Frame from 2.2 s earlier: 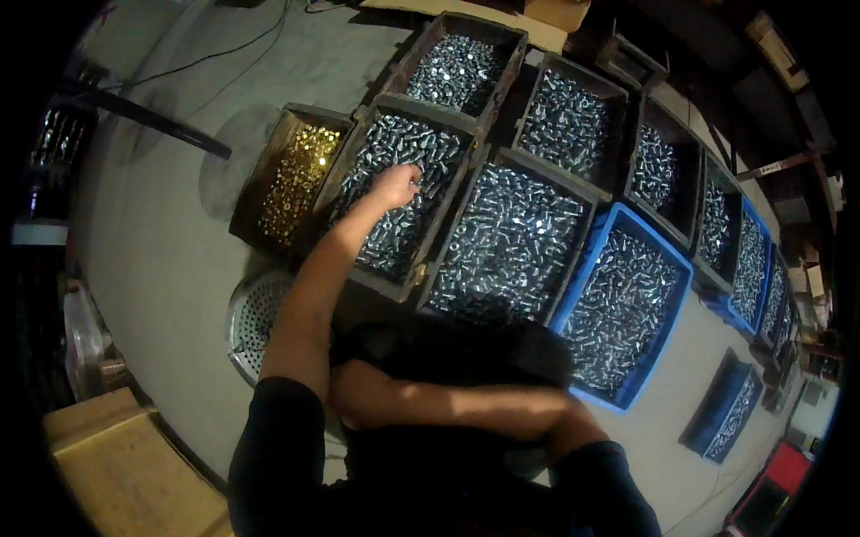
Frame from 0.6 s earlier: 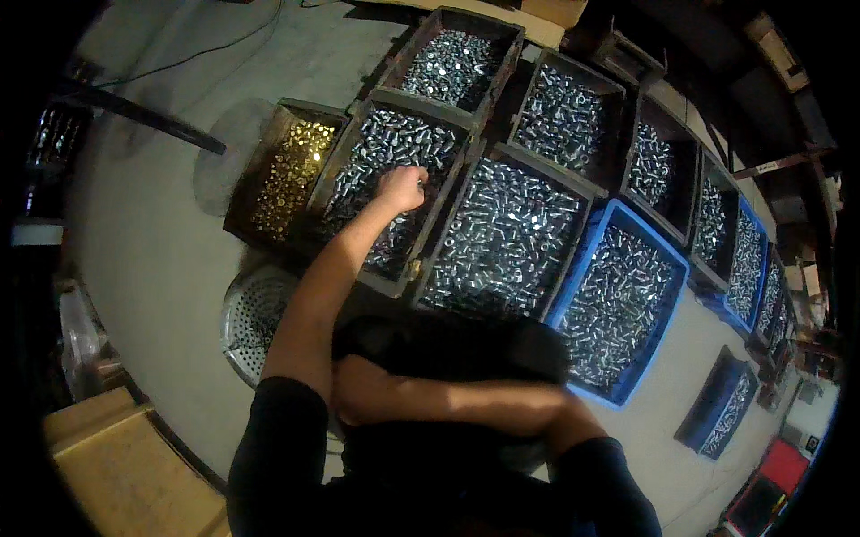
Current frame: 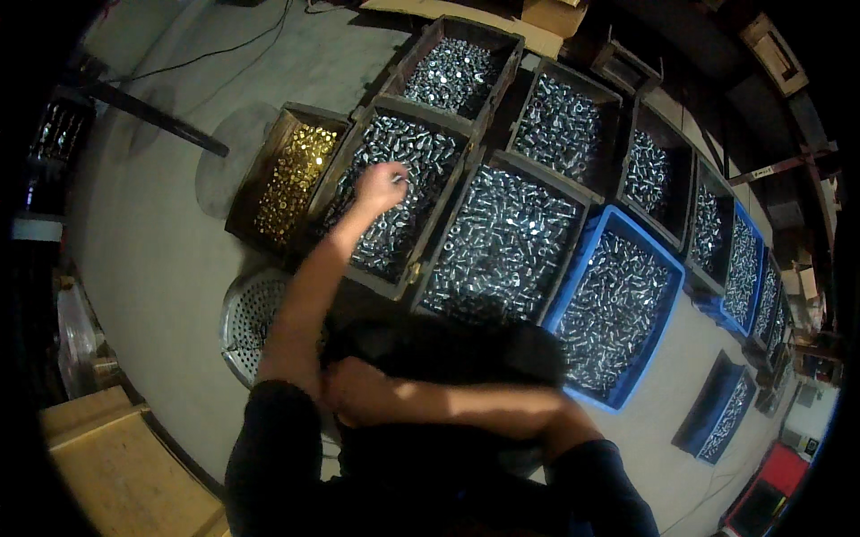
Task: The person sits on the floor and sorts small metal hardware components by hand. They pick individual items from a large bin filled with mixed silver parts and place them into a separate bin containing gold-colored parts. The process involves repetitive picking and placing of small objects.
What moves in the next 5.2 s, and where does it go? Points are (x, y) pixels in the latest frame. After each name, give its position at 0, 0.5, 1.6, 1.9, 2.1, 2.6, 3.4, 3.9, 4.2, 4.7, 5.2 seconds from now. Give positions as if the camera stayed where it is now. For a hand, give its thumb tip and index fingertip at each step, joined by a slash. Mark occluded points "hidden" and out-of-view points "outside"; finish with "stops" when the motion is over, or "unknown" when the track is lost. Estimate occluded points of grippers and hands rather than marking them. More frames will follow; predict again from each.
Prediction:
small silver metal parts: hidden hidden (381, 143) (330, 175) (260, 287) hidden hidden hidden hidden hidden hidden
left hand: (402, 182)/(404, 175) (263, 333)/(262, 324) (378, 153)/(385, 140) (331, 184)/(326, 166) (273, 281)/(264, 276) (320, 188)/(317, 175) (362, 156)/(354, 144) (266, 337)/(259, 327) (292, 216)/(288, 210) (431, 173)/(428, 154) (432, 174)/(428, 165)
right hand: (349, 410)/(345, 403) (337, 410)/(340, 405) (343, 405)/(342, 400) (343, 405)/(344, 401) (344, 405)/(345, 399) (341, 409)/(341, 404) (333, 406)/(333, 399) (337, 414)/(333, 409) (340, 412)/(337, 406) (340, 404)/(329, 400) (343, 403)/(326, 400)

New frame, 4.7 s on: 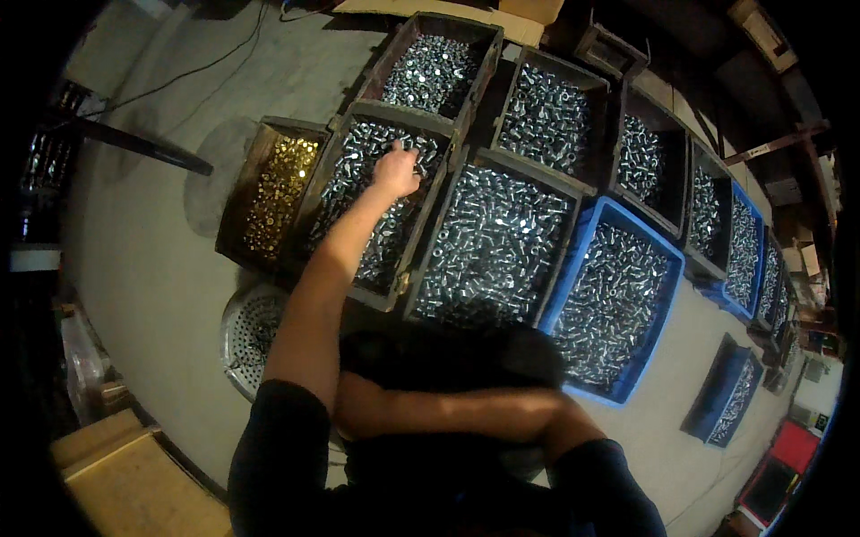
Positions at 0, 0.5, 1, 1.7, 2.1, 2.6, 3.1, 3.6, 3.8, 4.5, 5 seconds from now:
small silver metal parts: (417, 166) (412, 173) (366, 178) hidden hidden hidden hidden hidden hidden hidden hidden
small silver metal parts: hidden hidden hidden hidden (402, 144) (407, 173) (280, 271) hidden hidden hidden hidden
left hand: (415, 176)/(411, 157) (416, 177)/(411, 168) (362, 187)/(359, 178) (290, 245)/(286, 230) (399, 168)/(404, 150) (398, 178)/(399, 168) (288, 271)/(287, 264) (308, 233)/(304, 218) (383, 171)/(380, 155) (390, 171)/(383, 165) (394, 173)/(400, 166)

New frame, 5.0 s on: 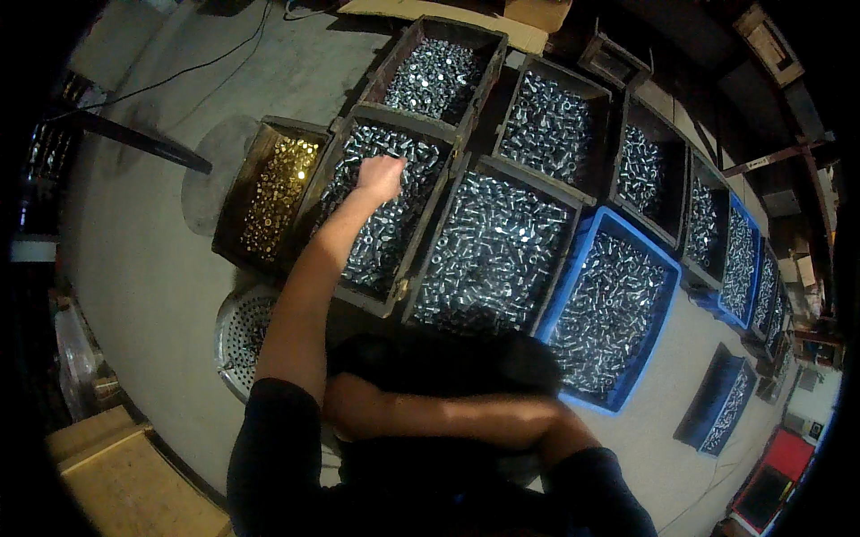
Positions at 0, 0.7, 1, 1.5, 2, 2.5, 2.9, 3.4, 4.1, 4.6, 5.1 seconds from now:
small silver metal parts: hidden hidden hidden hidden hidden hidden hidden (368, 172) (369, 175) (264, 264) hidden
left hand: (394, 178)/(400, 171) (265, 359)/(261, 353) (287, 248)/(281, 236) (362, 197)/(361, 182) (356, 200)/(360, 196) (267, 353)/(262, 344) (324, 209)/(325, 193) (365, 185)/(367, 176) (362, 198)/(365, 185) (271, 275)/(263, 257) (271, 265)/(266, 251)

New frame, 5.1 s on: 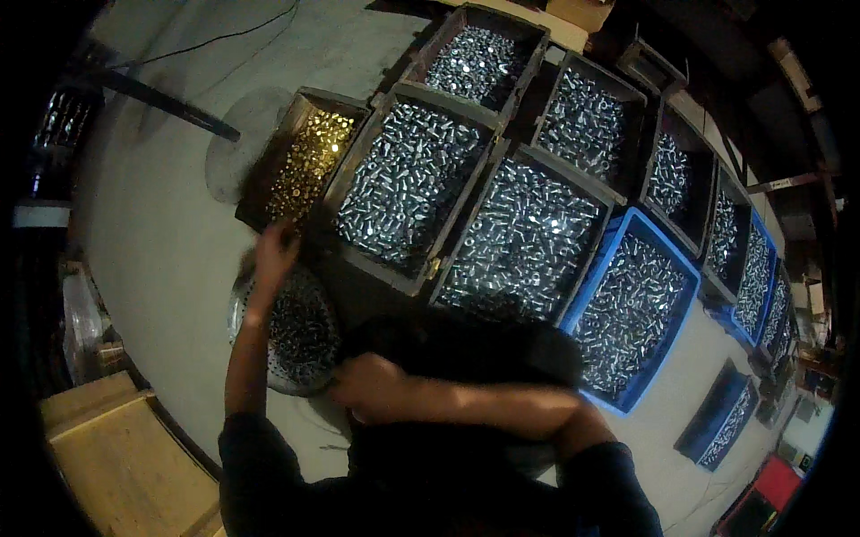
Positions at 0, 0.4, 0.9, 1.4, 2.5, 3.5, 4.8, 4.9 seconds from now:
left hand: (294, 237)/(290, 223) (404, 199)/(405, 183) (403, 205)/(407, 193) (398, 201)/(401, 192) (377, 192)/(376, 176) (292, 296)/(283, 286) (425, 168)/(424, 154) (428, 166)/(423, 155)

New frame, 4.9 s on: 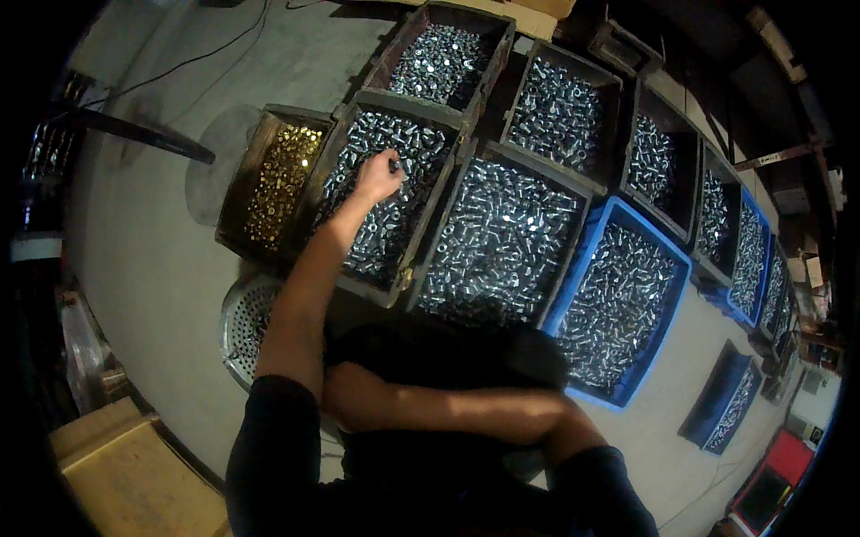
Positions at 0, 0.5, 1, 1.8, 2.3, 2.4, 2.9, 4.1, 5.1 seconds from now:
small silver metal parts: (394, 165) (407, 171) (395, 183) (391, 184) hidden hidden hidden hidden hidden
small silver metal parts: hidden hidden hidden hidden hidden hidden hidden (404, 202) (263, 319)
left hand: (400, 173)/(395, 161) (405, 178)/(402, 163) (389, 196)/(387, 190) (387, 190)/(385, 189) (268, 340)/(266, 341) (269, 347)/(267, 345) (399, 201)/(402, 189) (386, 216)/(394, 208) (270, 322)/(265, 314)

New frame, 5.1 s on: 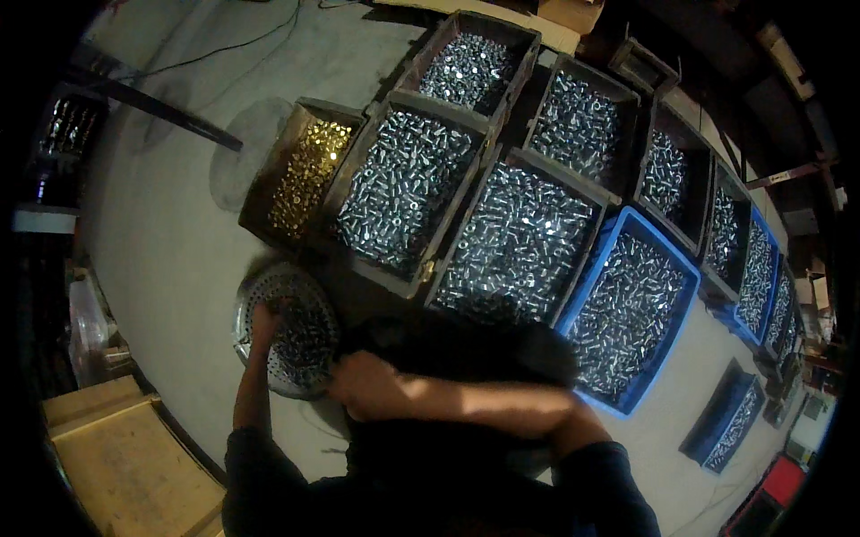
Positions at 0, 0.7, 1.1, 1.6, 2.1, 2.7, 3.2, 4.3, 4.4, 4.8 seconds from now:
small silver metal parts: hidden (438, 192) (426, 200) (300, 256) hidden hidden hidden hidden hidden hidden
small silver metal parts: hidden hidden hidden hidden hidden hidden hidden (399, 208) (397, 210) (319, 234)
left hand: (284, 311)/(279, 302) (434, 206)/(439, 184) (430, 209)/(433, 199) (303, 258)/(304, 248) (328, 250)/(322, 231) (414, 201)/(421, 185) (282, 323)/(275, 306) (401, 219)/(407, 206) (399, 219)/(405, 208) (318, 244)/(317, 233)

